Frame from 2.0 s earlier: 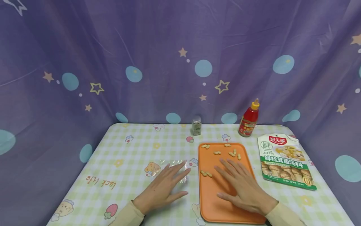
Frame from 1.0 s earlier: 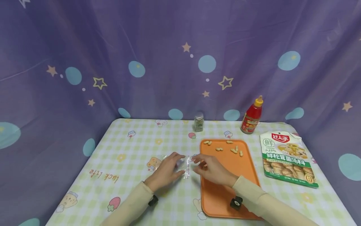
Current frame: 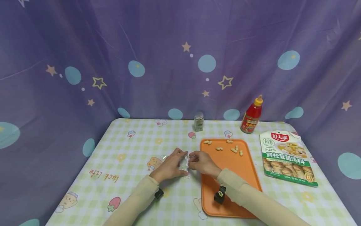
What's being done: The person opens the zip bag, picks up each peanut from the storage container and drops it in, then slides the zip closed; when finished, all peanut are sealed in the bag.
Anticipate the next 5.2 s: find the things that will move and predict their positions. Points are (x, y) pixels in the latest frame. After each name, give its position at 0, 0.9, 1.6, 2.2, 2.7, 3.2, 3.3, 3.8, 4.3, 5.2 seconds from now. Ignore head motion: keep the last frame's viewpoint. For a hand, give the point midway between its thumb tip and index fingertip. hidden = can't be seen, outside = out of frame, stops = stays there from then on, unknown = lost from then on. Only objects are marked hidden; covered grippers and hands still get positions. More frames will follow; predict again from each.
clear plastic zip bag: (177, 164) (178, 166) (180, 171) (180, 172) (181, 172) (181, 171) (181, 171) (184, 169) (184, 166) (185, 162)
left hand: (184, 163) (182, 161) (180, 161) (177, 160) (178, 161) (178, 161) (178, 162) (176, 162) (182, 158) (188, 160)

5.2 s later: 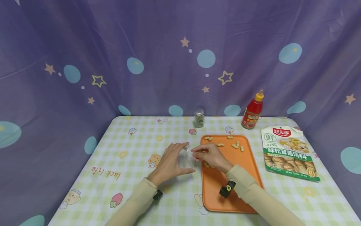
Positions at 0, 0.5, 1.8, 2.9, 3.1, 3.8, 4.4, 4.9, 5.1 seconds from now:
peanut in shell: hidden hidden hidden (212, 166) (212, 166) (210, 165) (210, 158) (202, 151) (199, 150)
right hand: (189, 153) (190, 152) (186, 154) (202, 154) (207, 158) (207, 165) (206, 159) (198, 152) (195, 151)

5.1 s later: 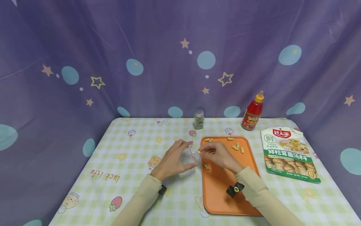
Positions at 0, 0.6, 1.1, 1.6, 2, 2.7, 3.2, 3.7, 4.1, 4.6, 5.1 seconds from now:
peanut in shell: (206, 167) (206, 167) (206, 167) (206, 167) (206, 167) (206, 164) (205, 152) (198, 152) (195, 152) hidden hidden
right hand: (196, 153) (191, 154) (198, 154) (202, 164) (201, 168) (202, 166) (201, 152) (193, 153) (192, 153) (195, 151) (205, 148)

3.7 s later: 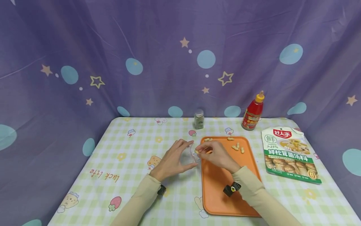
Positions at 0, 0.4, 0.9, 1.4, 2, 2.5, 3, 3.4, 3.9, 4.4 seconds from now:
peanut in shell: (220, 146) (220, 146) (220, 146) (220, 146) (220, 146) (220, 146) (219, 147) (218, 149) (212, 150) (200, 151)
right hand: (193, 153) (191, 153) (194, 151) (205, 148) (215, 143) (215, 146) (214, 148) (213, 149) (207, 151) (195, 151)

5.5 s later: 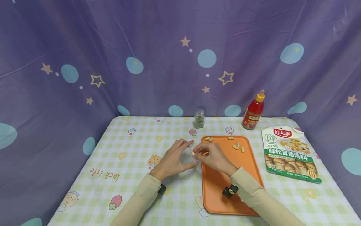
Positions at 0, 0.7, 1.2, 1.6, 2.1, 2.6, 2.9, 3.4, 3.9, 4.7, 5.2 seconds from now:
peanut in shell: (210, 139) (210, 139) (210, 140) (210, 140) (210, 140) (212, 143) (212, 146) (208, 148) (201, 149) (194, 152) hidden
right hand: (189, 155) (193, 152) (200, 148) (205, 144) (206, 140) (207, 144) (208, 147) (203, 150) (196, 149) (188, 154) (194, 147)

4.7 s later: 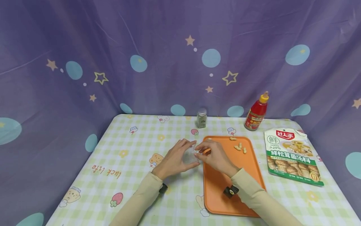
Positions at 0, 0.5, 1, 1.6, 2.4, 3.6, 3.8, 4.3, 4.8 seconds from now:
peanut in shell: (209, 139) (209, 139) (209, 139) (208, 140) (206, 145) (195, 152) (195, 152) hidden hidden
right hand: (190, 153) (196, 147) (203, 143) (203, 142) (201, 145) (190, 153) (190, 154) (191, 154) (205, 152)

